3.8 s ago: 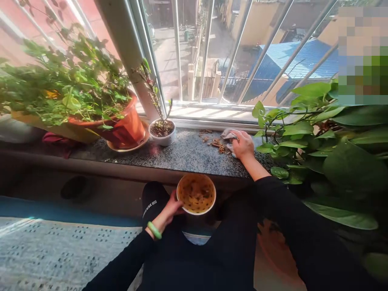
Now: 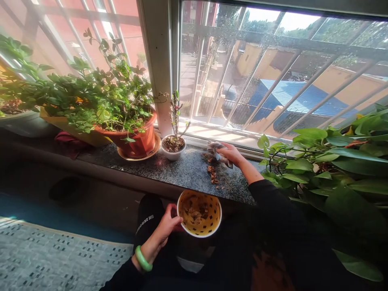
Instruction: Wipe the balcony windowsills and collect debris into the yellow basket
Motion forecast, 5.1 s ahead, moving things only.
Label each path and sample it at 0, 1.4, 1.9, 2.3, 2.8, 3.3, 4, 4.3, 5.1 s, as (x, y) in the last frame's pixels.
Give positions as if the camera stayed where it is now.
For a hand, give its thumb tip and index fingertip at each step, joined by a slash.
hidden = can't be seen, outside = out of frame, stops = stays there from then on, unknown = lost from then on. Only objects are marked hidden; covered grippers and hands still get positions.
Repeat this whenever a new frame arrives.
grey-white cleaning cloth: (217, 151) (231, 159) (233, 157) (233, 160) (218, 153) (223, 157) (231, 171) (218, 181) (219, 181)
pile of dry leaf debris: (212, 172) (212, 172) (212, 172) (212, 172) (212, 172) (212, 172) (212, 172) (207, 179) (206, 180)
right hand: (214, 150)/(211, 148) (229, 157)/(227, 157) (230, 163)/(235, 153) (236, 168)/(233, 157) (223, 158)/(217, 151) (229, 162)/(221, 157) (235, 175)/(231, 166) (225, 188)/(219, 178) (228, 192)/(220, 182)

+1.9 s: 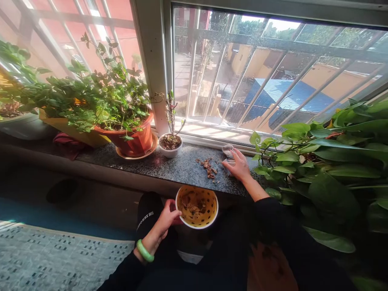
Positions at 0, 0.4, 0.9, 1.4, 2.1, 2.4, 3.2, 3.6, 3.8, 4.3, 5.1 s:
grey-white cleaning cloth: (228, 153) (228, 156) (213, 150) (219, 153) (226, 166) (214, 175) (215, 176) (209, 190) (212, 193) (217, 199) (210, 159)
pile of dry leaf debris: (208, 167) (208, 167) (208, 167) (208, 167) (208, 167) (203, 175) stops
right hand: (225, 159)/(230, 150) (231, 163)/(228, 153) (218, 154)/(213, 147) (224, 158)/(217, 153) (230, 170)/(226, 162) (221, 182)/(215, 172) (223, 186)/(216, 176) (220, 201)/(210, 190) (222, 203)/(211, 192) (224, 206)/(213, 196) (214, 162)/(210, 155)

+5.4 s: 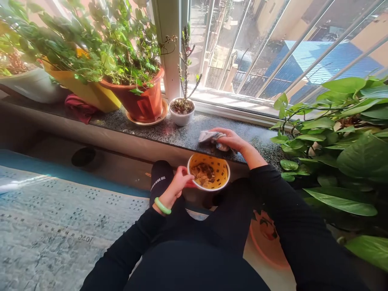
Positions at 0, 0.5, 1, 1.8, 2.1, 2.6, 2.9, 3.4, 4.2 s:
grey-white cleaning cloth: (210, 137) (207, 171) (218, 136) (212, 164) (196, 139) (206, 148) (210, 155) (220, 138) (245, 132)
yellow basket: (209, 171) (208, 175) (209, 172) (207, 173) (203, 171) (200, 170) stops
left hand: (196, 176)/(187, 171) (195, 176)/(187, 171) (194, 176)/(187, 171) (194, 175)/(186, 170) (189, 175)/(182, 170) stops
right hand: (216, 141)/(208, 134) (224, 170)/(206, 167) (221, 149)/(212, 140) (229, 166)/(212, 163) (210, 142)/(195, 137) (216, 149)/(203, 146) (214, 157)/(204, 150) (224, 141)/(219, 137) (248, 134)/(246, 121)

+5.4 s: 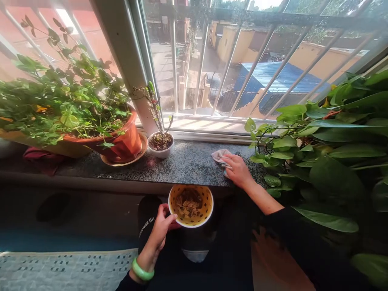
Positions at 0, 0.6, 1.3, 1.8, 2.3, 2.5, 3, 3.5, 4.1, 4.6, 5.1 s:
grey-white cleaning cloth: (221, 157) (218, 159) (205, 164) (203, 149) (239, 150) (214, 146) (191, 143) (188, 155) (182, 169) (183, 149) (165, 167)
right hand: (222, 166)/(214, 159) (223, 166)/(217, 158) (215, 172)/(204, 165) (208, 159)/(202, 153) (238, 150)/(238, 146) (216, 153)/(212, 147) (195, 146)/(188, 142) (192, 154)/(184, 154) (190, 173)/(181, 169) (186, 154)/(181, 149) (178, 169)/(164, 169)

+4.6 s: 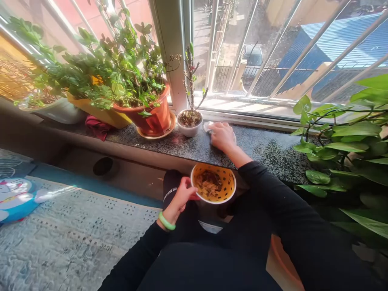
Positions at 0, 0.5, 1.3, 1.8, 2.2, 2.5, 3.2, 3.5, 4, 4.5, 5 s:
grey-white cleaning cloth: (209, 128) (190, 143) (217, 137) (230, 153) (208, 164) (262, 148) (239, 156) (232, 159) (191, 159) (235, 150) (204, 171)
right hand: (212, 133)/(207, 128) (203, 147)/(189, 144) (225, 144)/(216, 139) (238, 156)/(226, 150) (218, 174)/(205, 170) (263, 154)/(257, 147) (235, 173)/(236, 156) (243, 173)/(231, 162) (199, 166)/(188, 167) (236, 159)/(231, 151) (214, 175)/(205, 172)

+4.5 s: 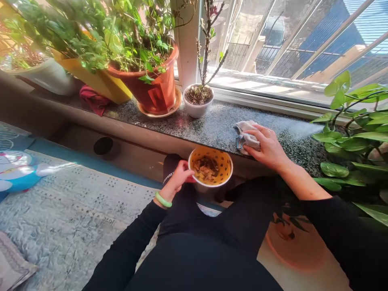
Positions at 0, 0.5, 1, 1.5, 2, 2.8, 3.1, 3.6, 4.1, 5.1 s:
grey-white cleaning cloth: (246, 134) (210, 154) (226, 148) (274, 134) (311, 120) (345, 162) (327, 156) (324, 153) (312, 142) (267, 133)
yellow basket: (210, 167) (210, 169) (224, 173) (244, 176) (251, 176) (270, 182) (274, 181) (274, 181) (261, 178) (242, 174)
left hand: (195, 173)/(189, 166) (195, 172)/(188, 165) (211, 173)/(203, 166) (228, 173)/(222, 166) (237, 167)/(233, 157) (253, 177)/(246, 168) (259, 176)/(252, 165) (259, 176)/(251, 165) (245, 174)/(238, 164) (228, 174)/(218, 164)
right hand: (245, 144)/(241, 135) (220, 160)/(211, 156) (233, 157)/(225, 151) (277, 147)/(273, 138) (306, 124)/(305, 118) (347, 164)/(355, 156) (329, 161)/(330, 156) (319, 164)/(317, 152) (309, 152)/(306, 141) (270, 145)/(263, 135)

